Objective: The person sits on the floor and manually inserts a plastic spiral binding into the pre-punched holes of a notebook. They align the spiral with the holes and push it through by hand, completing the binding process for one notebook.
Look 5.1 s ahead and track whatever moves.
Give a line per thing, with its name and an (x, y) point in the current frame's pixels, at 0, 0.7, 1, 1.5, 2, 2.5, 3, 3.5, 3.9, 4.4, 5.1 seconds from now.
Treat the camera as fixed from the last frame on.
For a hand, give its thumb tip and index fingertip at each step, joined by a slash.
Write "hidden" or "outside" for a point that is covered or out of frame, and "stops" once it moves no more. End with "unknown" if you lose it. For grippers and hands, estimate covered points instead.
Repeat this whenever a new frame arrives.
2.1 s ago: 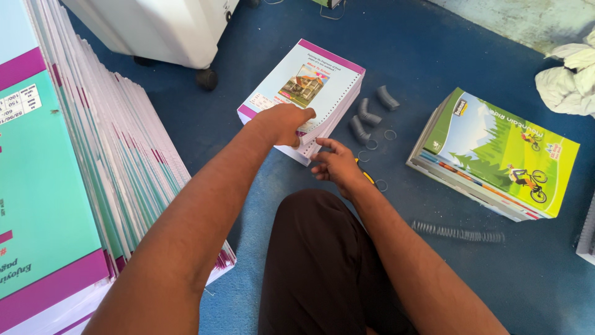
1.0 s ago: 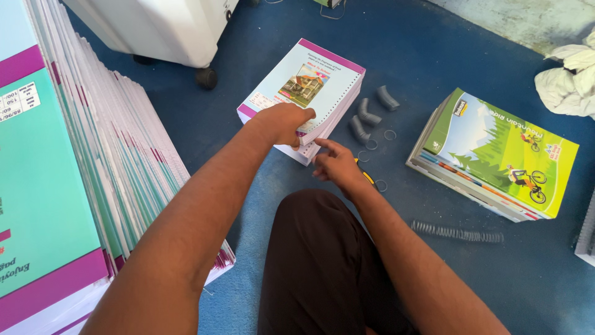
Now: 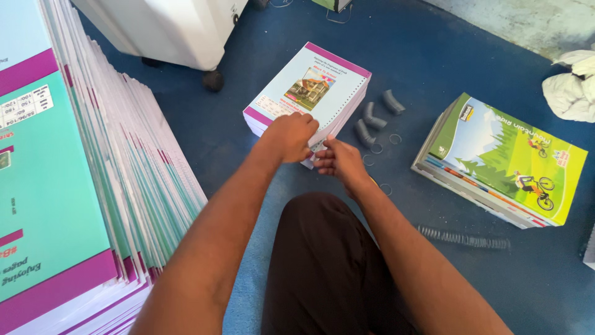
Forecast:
punched notebook with house cover: (309, 93) (314, 96) (321, 98) (386, 99) (500, 131) (506, 141) (497, 167) (493, 171) (488, 167) (558, 155) (583, 134)
left hand: (305, 148)/(310, 132) (331, 149)/(329, 139) (356, 153)/(343, 136) (379, 104)/(374, 126) (355, 89)/(420, 130) (445, 116)/(453, 122) (443, 145)/(447, 147) (439, 154)/(437, 148) (443, 153)/(442, 141) (497, 136)/(502, 112) (492, 121)/(488, 92)
right hand: (331, 138)/(322, 145) (337, 118)/(328, 122) (347, 120)/(341, 118) (414, 106)/(413, 104) (552, 138)/(540, 108) outside/(562, 140) (552, 217)/(537, 181) (528, 232)/(524, 193) (523, 210)/(553, 183) outside outside

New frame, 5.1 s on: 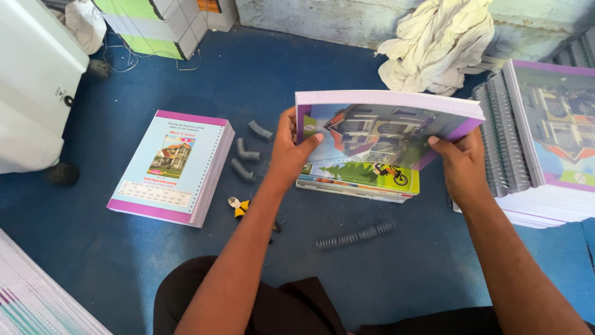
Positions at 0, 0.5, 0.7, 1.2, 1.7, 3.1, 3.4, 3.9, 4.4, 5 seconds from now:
punched notebook with house cover: (383, 128) (382, 127) (382, 127) (383, 127) (377, 128) (377, 129) (378, 128) (380, 127) (374, 137) (375, 137)
left hand: (318, 137)/(307, 112) (317, 140)/(306, 109) (319, 139)/(305, 111) (320, 137)/(310, 123) (315, 140)/(303, 114) (318, 144)/(303, 116) (317, 141)/(308, 125) (318, 140)/(311, 126) (321, 143)/(314, 129) (326, 140)/(313, 124)
right hand: (432, 141)/(442, 116) (428, 145)/(434, 119) (424, 144)/(432, 121) (418, 147)/(432, 125) (420, 152)/(426, 124) (417, 152)/(425, 135) (414, 150)/(423, 134) (424, 144)/(438, 120) (360, 128)/(367, 59) (372, 133)/(375, 113)

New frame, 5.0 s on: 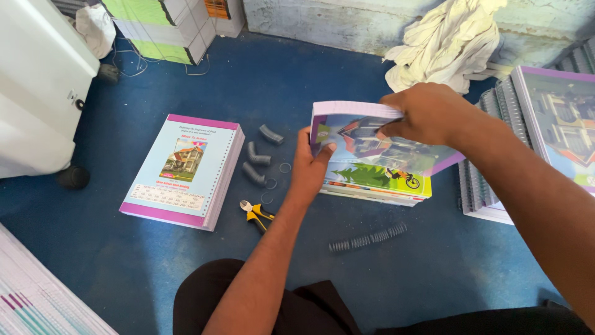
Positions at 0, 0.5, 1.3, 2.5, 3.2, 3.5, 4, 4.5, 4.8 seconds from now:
punched notebook with house cover: (383, 141) (391, 97) (405, 118) (394, 119) (388, 121) (387, 128) (385, 142) (382, 149) (377, 152)
left hand: (335, 144)/(322, 128) (349, 135)/(345, 120) (348, 137)/(339, 124) (347, 138)/(336, 127) (352, 144)/(345, 137) (363, 158)/(360, 153) (389, 176)/(380, 175) (394, 177)/(383, 178) (389, 178)/(381, 181)
right hand: (381, 137)/(384, 117) (421, 104)/(421, 87) (410, 135)/(411, 124) (416, 136)/(417, 122) (417, 131)/(413, 122) (412, 117)/(406, 111) (395, 121)/(388, 108) (380, 126)/(367, 112) (380, 130)/(364, 113)

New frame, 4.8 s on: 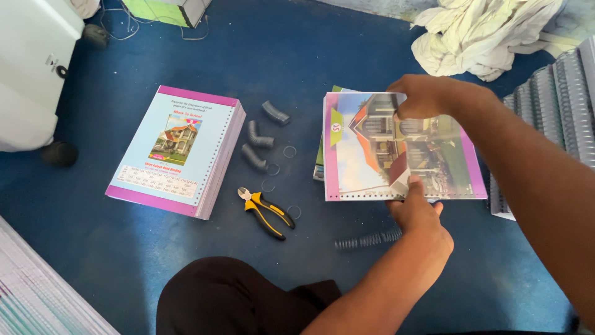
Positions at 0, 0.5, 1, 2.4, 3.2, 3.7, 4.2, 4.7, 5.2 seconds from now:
punched notebook with house cover: (402, 146) (400, 150) (399, 153) (406, 163) (406, 172) stops
long plastic spiral coil: (370, 240) (370, 240) (370, 240) (419, 277) outside outside outside outside outside
left hand: (414, 180)/(403, 180) (412, 181)/(401, 180) (410, 180)/(402, 181) (406, 252)/(392, 230) (393, 259)/(388, 229) (388, 235)/(390, 201) (386, 238)/(389, 221) (389, 245)/(396, 226) (390, 240)/(395, 230)
right hand: (407, 119)/(388, 97) (405, 123)/(382, 98) (396, 127)/(376, 91) (476, 160)/(486, 133) (436, 221)/(424, 213) (404, 227)/(397, 215) (400, 220)/(391, 214) (401, 221)/(390, 214) (404, 220)/(395, 217)

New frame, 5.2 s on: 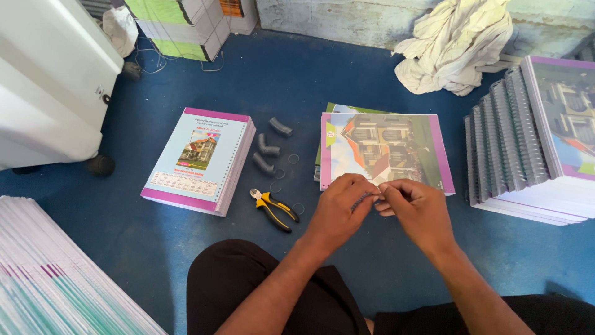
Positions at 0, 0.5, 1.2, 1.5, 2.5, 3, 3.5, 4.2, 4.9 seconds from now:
long plastic spiral coil: (360, 202) (357, 205) (357, 181) (332, 208) (336, 201) (339, 200) (304, 203) (299, 207) (294, 211)
left hand: (372, 197)/(375, 190) (375, 197)/(377, 193) (366, 185)/(357, 167) (354, 178)/(358, 168) (348, 213)/(350, 197) (349, 210)/(351, 190) (323, 183)/(326, 180) (317, 190)/(316, 187) (319, 184)/(314, 187)
right hand: (384, 188)/(378, 188) (392, 183)/(381, 187) (380, 188)/(376, 185) (370, 190)/(365, 182) (362, 196)/(353, 199) (367, 192)/(357, 198) (335, 201)/(331, 196) (324, 202)/(320, 200) (324, 197)/(321, 195)

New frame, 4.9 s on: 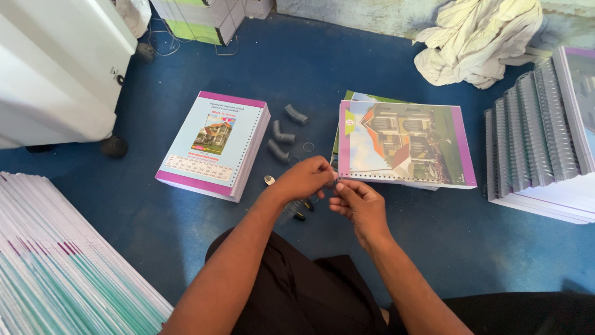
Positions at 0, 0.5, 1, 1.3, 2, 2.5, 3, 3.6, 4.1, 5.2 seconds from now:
left hand: (335, 173)/(330, 176) (338, 169)/(334, 178) (339, 169)/(342, 181) (339, 169)/(342, 181) (340, 169)/(343, 181) (339, 169)/(341, 181) (338, 166)/(341, 180) (339, 166)/(343, 179) (333, 175)/(331, 176) (337, 167)/(329, 178)
right hand: (340, 186)/(336, 185) (342, 184)/(336, 186) (346, 178)/(336, 186) (344, 178)/(329, 189) (347, 177)/(329, 189) (348, 177)/(332, 194) (346, 173)/(333, 193) (343, 174)/(335, 188) (346, 170)/(336, 194) (298, 214)/(307, 207)

